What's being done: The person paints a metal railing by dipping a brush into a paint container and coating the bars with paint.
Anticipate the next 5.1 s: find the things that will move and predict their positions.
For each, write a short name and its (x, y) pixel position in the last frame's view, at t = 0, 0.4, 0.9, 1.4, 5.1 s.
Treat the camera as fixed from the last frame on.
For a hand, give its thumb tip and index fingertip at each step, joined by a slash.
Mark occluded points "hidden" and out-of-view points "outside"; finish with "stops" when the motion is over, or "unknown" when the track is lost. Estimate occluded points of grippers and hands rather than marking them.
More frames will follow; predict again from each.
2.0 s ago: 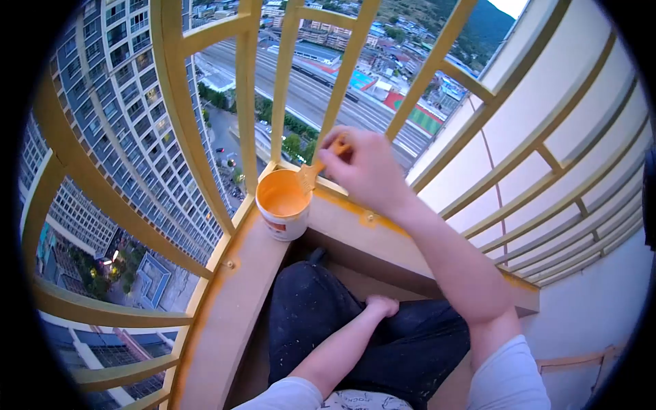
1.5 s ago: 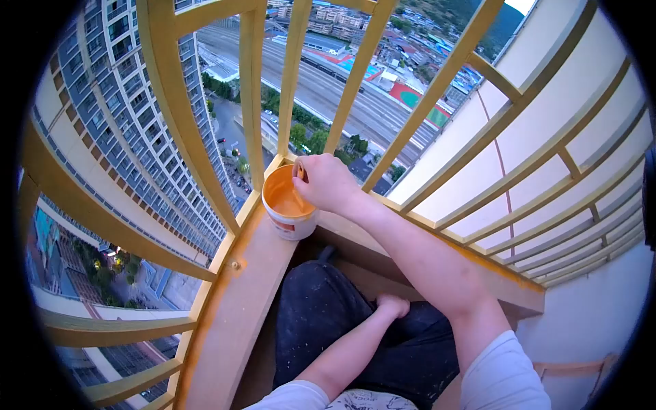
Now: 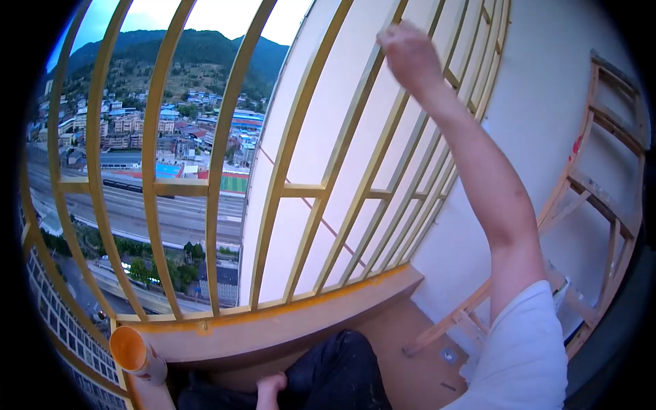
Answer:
orange paintbrush: hidden (389, 18) (144, 297) (125, 335) (358, 93)
right hand: (391, 43)/(386, 44) (397, 19)/(393, 23) (145, 280)/(146, 280) (119, 326)/(122, 322) (358, 89)/(366, 95)

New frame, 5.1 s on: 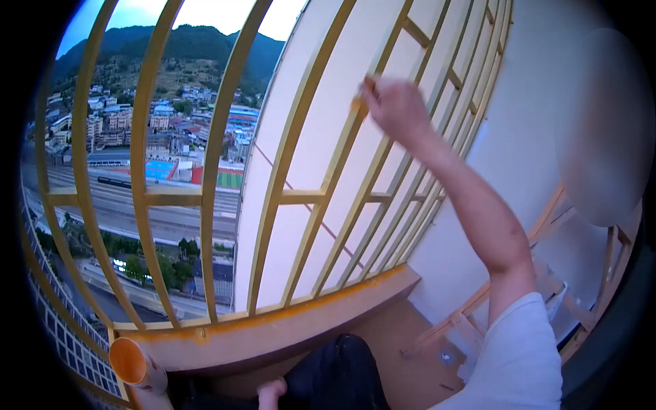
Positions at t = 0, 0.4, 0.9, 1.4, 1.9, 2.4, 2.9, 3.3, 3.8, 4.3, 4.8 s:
orange paintbrush: (362, 95) (335, 139) (322, 164) (341, 171) (352, 195) (384, 155) (383, 158) (378, 177) (362, 217) (357, 223) (350, 223)
left hand: (280, 378)/(278, 382) (280, 378)/(279, 385) (279, 377)/(277, 381) (278, 376)/(275, 382) (278, 377)/(274, 381) (280, 378)/(273, 384) (266, 382)/(255, 390) (275, 378)/(266, 386) (270, 380)/(257, 388) (272, 379)/(261, 387) (282, 377)/(268, 383)
right hand: (362, 91)/(370, 97) (328, 135)/(337, 135) (323, 151)/(333, 152) (342, 163)/(341, 158) (366, 209)/(358, 199) (389, 169)/(386, 160) (381, 178)/(381, 166) (377, 200)/(378, 190) (367, 222)/(362, 217) (363, 229)/(357, 226) (361, 241)/(357, 233)

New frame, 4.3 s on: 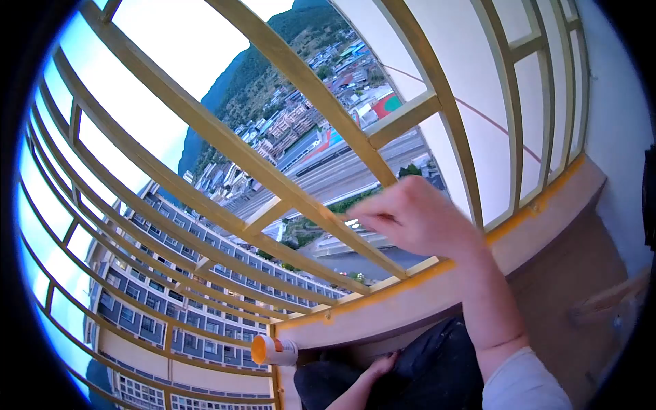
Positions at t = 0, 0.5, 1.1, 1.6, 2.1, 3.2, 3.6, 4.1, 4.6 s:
orange paintbrush: (343, 216) (344, 213) (386, 215) (328, 199) (278, 227) (222, 242) (182, 264) (229, 268) (201, 293)
right hand: (363, 221)/(353, 217) (385, 231)/(374, 219) (421, 234)/(409, 223) (363, 225)/(347, 203) (314, 246)/(298, 231) (258, 272)/(234, 254) (186, 271)/(190, 265) (242, 284)/(237, 276) (220, 318)/(205, 295)

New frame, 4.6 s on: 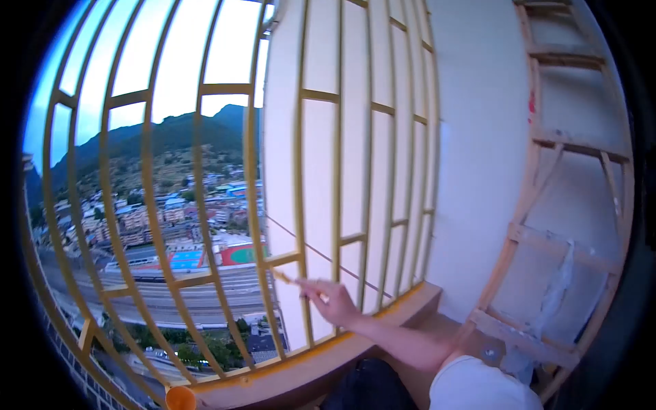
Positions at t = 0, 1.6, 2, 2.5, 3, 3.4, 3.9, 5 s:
orange paintbrush: (290, 281) (344, 303) (171, 357) (222, 348) (266, 352) (186, 375) (175, 395) (319, 345)
white tub of orange paint: (182, 400) (182, 400) (182, 400) (182, 400) (182, 400) (182, 400) (182, 400) (301, 372)
left hand: (316, 398)/(313, 404) outside outside outside outside/(264, 407) (300, 395)/(291, 395) (290, 396)/(283, 394) (324, 376)/(296, 371)
right hand: (310, 291)/(299, 280) (358, 312)/(350, 319) (185, 348)/(187, 356) (249, 329)/(238, 336) (280, 332)/(272, 337) (182, 366)/(181, 367) (168, 391)/(172, 390) (323, 344)/(321, 342)

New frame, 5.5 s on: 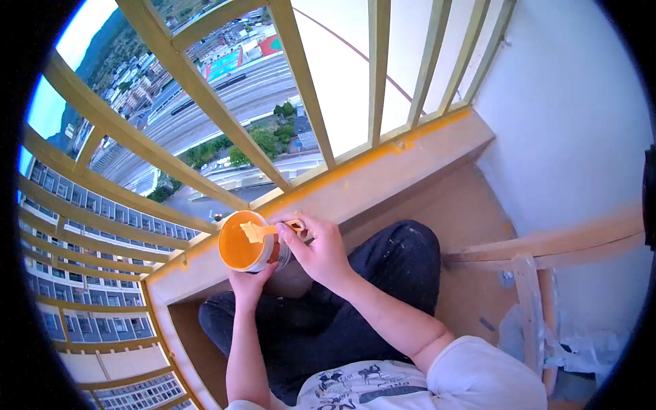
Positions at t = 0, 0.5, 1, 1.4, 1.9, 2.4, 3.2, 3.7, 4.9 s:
orange paintbrush: (269, 230) (244, 232) (248, 189) hidden hidden hidden hidden hidden outside
white tub of orange paint: (252, 243) (239, 244) stops
left hand: (276, 265)/(252, 245) (255, 274)/(222, 261) (239, 287)/(229, 295) (321, 282)/(317, 282) stops
right hand: (283, 228)/(280, 221) (268, 224)/(260, 223) (297, 180)/(284, 175) unknown

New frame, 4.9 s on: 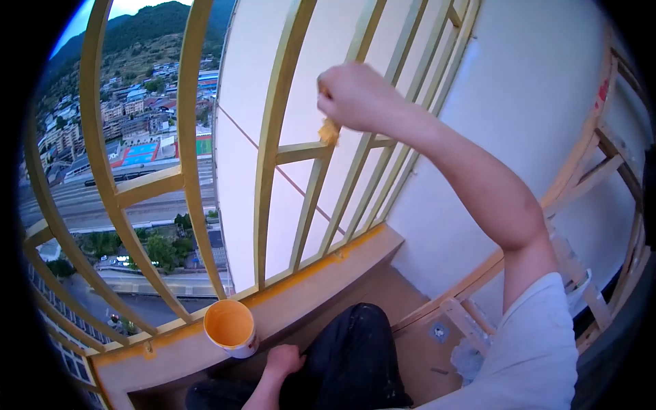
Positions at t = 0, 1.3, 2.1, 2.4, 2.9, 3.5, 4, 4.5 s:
orange paintbrush: (329, 121) (331, 113) (340, 173) (341, 168) (311, 262) (226, 306) (224, 322) (259, 278)
right hand: (324, 95)/(333, 95) (319, 71)/(326, 70) (358, 180)/(355, 175) (356, 190)/(352, 188) (315, 269)/(312, 266) (228, 309)/(226, 306) (238, 327)/(227, 324) (273, 286)/(265, 279)

